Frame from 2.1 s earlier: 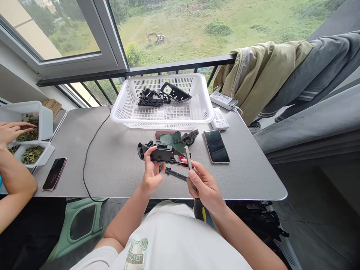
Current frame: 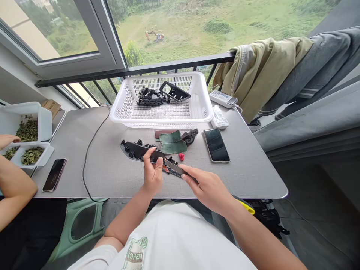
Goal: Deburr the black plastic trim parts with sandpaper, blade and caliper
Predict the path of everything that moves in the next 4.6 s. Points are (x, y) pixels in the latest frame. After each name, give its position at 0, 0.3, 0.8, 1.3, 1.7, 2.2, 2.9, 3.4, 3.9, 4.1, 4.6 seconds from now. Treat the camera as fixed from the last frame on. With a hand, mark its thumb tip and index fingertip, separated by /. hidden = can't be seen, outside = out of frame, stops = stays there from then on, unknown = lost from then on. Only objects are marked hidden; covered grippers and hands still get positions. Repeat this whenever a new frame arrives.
black plastic trim panel: (150, 154) (150, 154) (159, 157) (167, 163) (182, 145) (178, 146) (165, 151) (139, 154) (138, 155) (141, 153) (151, 150)
metal file with black and yellow handle: (207, 187) (208, 189) (198, 181) (190, 182) (201, 169) (199, 170) (193, 170) (196, 183) (197, 182) (197, 181) (191, 181)
left hand: (161, 159)/(156, 149) (161, 157)/(156, 149) (159, 155)/(153, 146) (172, 165)/(165, 152) (152, 155)/(151, 159) (165, 156)/(164, 147) (169, 164)/(174, 160) (162, 161)/(166, 155) (161, 161)/(166, 156) (159, 158)/(161, 151) (168, 159)/(162, 150)
right hand: (184, 174)/(176, 167) (184, 175)/(176, 168) (186, 163)/(180, 163) (174, 165)/(172, 165) (189, 152)/(188, 152) (187, 153)/(184, 150) (185, 152)/(176, 151) (180, 169)/(179, 178) (180, 169)/(180, 178) (184, 166)/(179, 166) (184, 167)/(171, 166)

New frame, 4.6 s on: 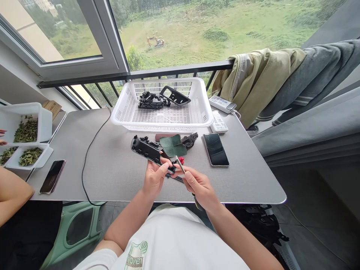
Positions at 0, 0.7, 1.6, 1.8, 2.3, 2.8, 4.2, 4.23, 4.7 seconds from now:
black plastic trim panel: (152, 153) (148, 149) (153, 152) (158, 152) (159, 154) (151, 151) (168, 153) (170, 152) (171, 150)
metal file with black and yellow handle: (192, 185) (207, 183) (202, 182) (194, 186) (191, 187) (204, 184) (192, 180) (192, 180) (188, 177)
left hand: (168, 163)/(163, 153) (161, 158)/(162, 159) (166, 160)/(161, 160) (166, 158)/(163, 161) (173, 170)/(166, 160) (164, 157)/(160, 155) (172, 163)/(171, 156) (173, 163)/(170, 154) (172, 166)/(170, 163)
right hand: (185, 171)/(172, 169) (185, 171)/(180, 168) (185, 169)/(180, 169) (186, 167)/(178, 162) (183, 170)/(174, 173) (185, 174)/(180, 172) (192, 166)/(180, 165) (192, 165)/(180, 164) (184, 161)/(174, 163)

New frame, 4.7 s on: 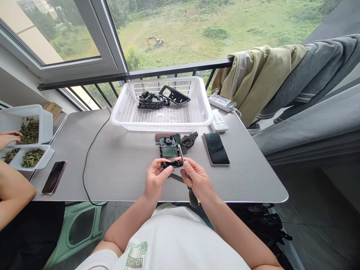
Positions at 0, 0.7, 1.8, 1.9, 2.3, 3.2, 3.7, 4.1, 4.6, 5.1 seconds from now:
black plastic trim panel: (170, 150) (157, 146) (149, 144) (151, 144) (155, 144) (159, 160) (153, 159) (154, 159) (162, 160) (183, 156)
metal file with black and yellow handle: (187, 176) (197, 192) (192, 194) (194, 198) (195, 197) (198, 184) (206, 189) (209, 191) (193, 186) (193, 178)
left hand: (172, 165)/(169, 163) (154, 159)/(158, 159) (159, 163)/(162, 161) (159, 163)/(162, 160) (156, 162)/(161, 161) (163, 163)/(153, 164) (159, 171)/(160, 169) (161, 171)/(161, 169) (166, 169)/(156, 166) (168, 166)/(163, 153)
right hand: (183, 161)/(174, 162) (184, 169)/(181, 182) (178, 173)/(177, 186) (179, 174)/(178, 187) (180, 173)/(177, 187) (184, 171)/(181, 178) (181, 177)/(181, 183) (184, 176)/(183, 181) (185, 169)/(177, 173) (194, 163)/(181, 163)

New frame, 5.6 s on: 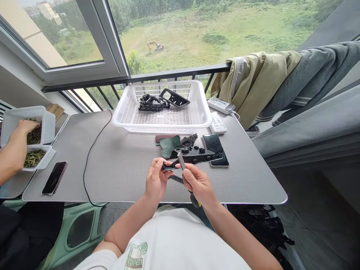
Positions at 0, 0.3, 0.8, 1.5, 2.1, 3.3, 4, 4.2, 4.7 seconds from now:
black plastic trim panel: (191, 158) (184, 159) (181, 159) (182, 158) (178, 155) (177, 155) (176, 156) (174, 155) (180, 159)
metal file with black and yellow handle: (189, 181) (195, 183) (203, 184) (204, 182) (204, 186) (207, 193) (210, 193) (213, 193) (200, 182)
left hand: (164, 159)/(165, 162) (161, 159)/(164, 164) (162, 160)/(166, 164) (166, 162)/(160, 164) (164, 167)/(157, 168) (168, 168)/(157, 169) (167, 176)/(161, 174) (165, 174)/(158, 172) (167, 168)/(154, 162)
right hand: (184, 169)/(174, 168) (183, 174)/(175, 169) (184, 174)/(178, 169) (190, 171)/(184, 168) (188, 175)/(183, 175) (193, 179)/(192, 187) (186, 180)/(192, 191) (187, 181)/(193, 192) (197, 166)/(181, 164)

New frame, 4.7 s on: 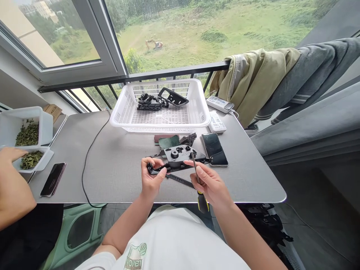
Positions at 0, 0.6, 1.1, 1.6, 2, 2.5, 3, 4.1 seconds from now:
black plastic trim panel: (179, 159) (174, 159) (159, 134) (152, 119) (153, 118) (154, 120) (155, 120) (151, 117)
metal file with black and yellow handle: (199, 183) (190, 184) (196, 166) (184, 144) (181, 141) (181, 137) (186, 132) (183, 129)
left hand: (165, 168)/(153, 163) (166, 165)/(161, 161) (156, 147)/(156, 140) (151, 131)/(155, 124) (151, 129)/(158, 124) (151, 128)/(155, 124) (150, 122)/(146, 120) (153, 123)/(154, 124)
right hand: (196, 166)/(180, 164) (183, 169)/(171, 165) (174, 153)/(178, 163) (166, 136)/(173, 146) (166, 134)/(168, 144) (167, 132)/(169, 143) (174, 126)/(171, 139) (180, 117)/(170, 121)

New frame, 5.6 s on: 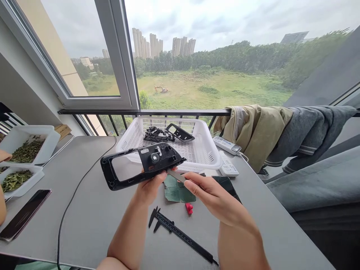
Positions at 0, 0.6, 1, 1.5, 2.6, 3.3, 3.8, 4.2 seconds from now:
black plastic trim panel: (144, 164) (152, 157) (150, 161) (150, 160) (136, 166) (152, 157) (143, 152) (141, 150)
metal file with black and yellow handle: (205, 195) (201, 185) (198, 182) (200, 184) (204, 186) (191, 188) (186, 185) (187, 185)
left hand: (167, 170)/(172, 161) (166, 166)/(168, 161) (174, 169)/(174, 173) (170, 168)/(175, 171) (166, 160)/(166, 167) (169, 162)/(165, 153) (174, 164)/(165, 159) (161, 159)/(160, 158)
right hand: (184, 180)/(181, 190) (199, 167)/(186, 161) (195, 170)/(184, 166) (191, 172)/(181, 166) (186, 174)/(179, 173) (187, 170)/(170, 171) (179, 172)/(167, 168) (179, 172)/(164, 166)

